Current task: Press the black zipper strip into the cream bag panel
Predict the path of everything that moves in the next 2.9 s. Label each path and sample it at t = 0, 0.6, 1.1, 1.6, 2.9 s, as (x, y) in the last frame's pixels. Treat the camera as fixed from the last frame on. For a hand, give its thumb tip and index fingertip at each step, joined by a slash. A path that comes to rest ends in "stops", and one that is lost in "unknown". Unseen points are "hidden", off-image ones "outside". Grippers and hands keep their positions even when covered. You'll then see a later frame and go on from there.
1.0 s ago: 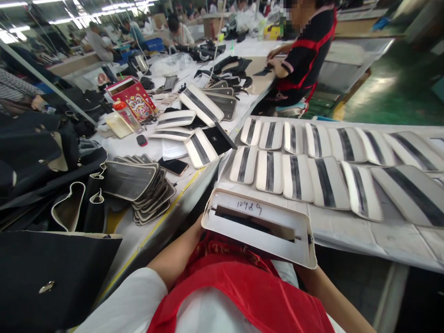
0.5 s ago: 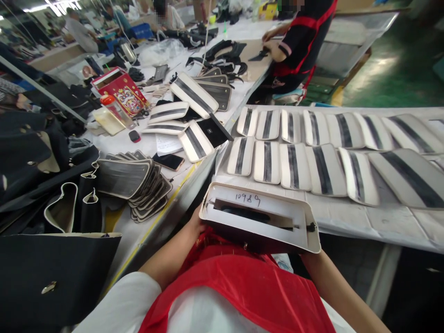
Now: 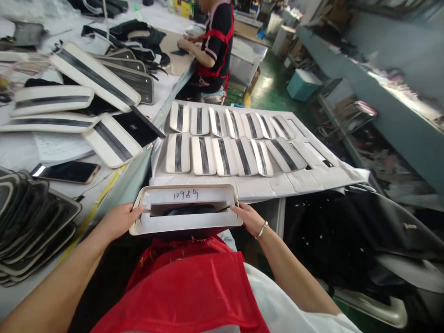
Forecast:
left hand: (143, 207)/(136, 218) (139, 209)/(132, 220) (141, 208)/(132, 220) (142, 210)/(131, 223) (135, 214)/(130, 224)
right hand: (230, 202)/(227, 208) (234, 205)/(235, 212) stops

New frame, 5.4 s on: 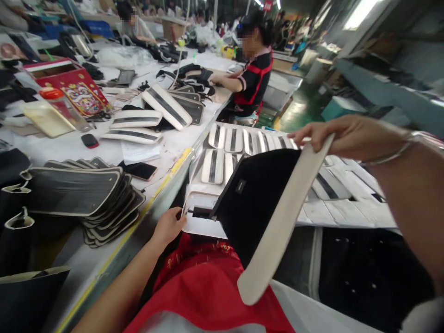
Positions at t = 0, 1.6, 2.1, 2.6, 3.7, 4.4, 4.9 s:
black bag with cream rim and white slotted insert marked 10989: (205, 215) (220, 223) (227, 219) (236, 232) (232, 232) (231, 229) (230, 228)
cream panel with black stripe and attached black pocket: (284, 222) (299, 209) (415, 169) (250, 166) (239, 213) (232, 219) (232, 220)
right hand: (319, 154)/(317, 151) (316, 209)/(308, 210) (419, 184)/(417, 169) (276, 176)/(264, 169) (235, 207)/(234, 204) (226, 210)/(222, 207) (224, 210)/(220, 207)

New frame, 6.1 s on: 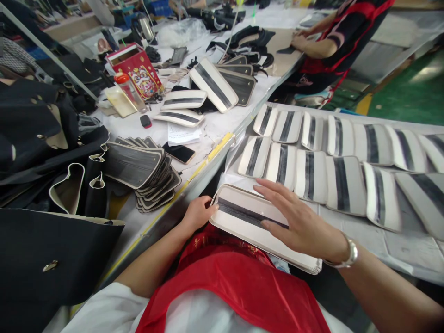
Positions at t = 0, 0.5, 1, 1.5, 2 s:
black bag with cream rim and white slotted insert marked 10989: (262, 235) (266, 225) (268, 226) (273, 230) (274, 230)
cream panel with black stripe and attached black pocket: (264, 224) (267, 220) (270, 224) (275, 226) (276, 227)
left hand: (216, 206)/(214, 208) (219, 206)/(215, 207) (216, 200)/(210, 206) (218, 200)/(213, 209) (219, 197)/(212, 208)
right hand: (261, 219)/(246, 193) (225, 215)/(219, 203) (225, 215)/(219, 203) (228, 216)/(222, 203) (229, 216)/(223, 204)

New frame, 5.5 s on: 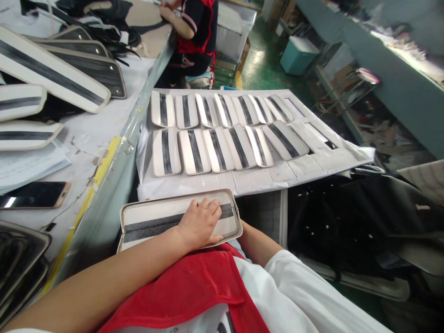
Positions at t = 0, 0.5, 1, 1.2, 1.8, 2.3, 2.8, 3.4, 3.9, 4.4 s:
left hand: (224, 237)/(219, 210) (220, 237)/(226, 204) (219, 238)/(223, 209) stops

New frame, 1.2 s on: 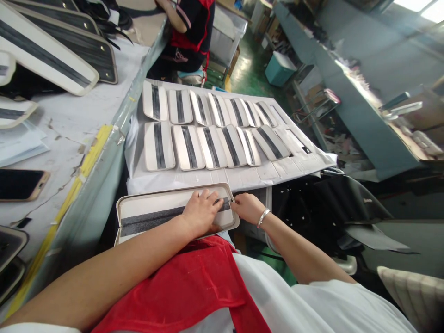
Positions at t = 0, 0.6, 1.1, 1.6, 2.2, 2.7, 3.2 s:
right hand: (233, 204)/(237, 212) (232, 201)/(237, 210) (229, 199)/(232, 207) (229, 201)/(230, 209) (233, 200)/(235, 210) (230, 198)/(230, 203) (227, 200)/(231, 202)

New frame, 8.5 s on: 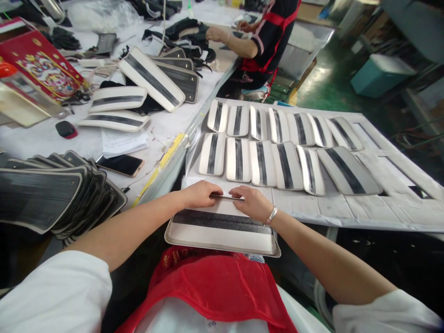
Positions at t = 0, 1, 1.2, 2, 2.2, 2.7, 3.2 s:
left hand: (213, 201)/(223, 199) (218, 202)/(224, 199) (219, 204)/(226, 201) (220, 209)/(227, 202) (221, 209)/(229, 203) (241, 205)/(236, 201) (244, 206)/(241, 205)
right hand: (236, 202)/(230, 194) (239, 204)/(235, 202) (239, 205)/(234, 203) (233, 210)/(233, 208) (248, 203)/(244, 197) (259, 205)/(254, 198) (262, 206)/(256, 206)

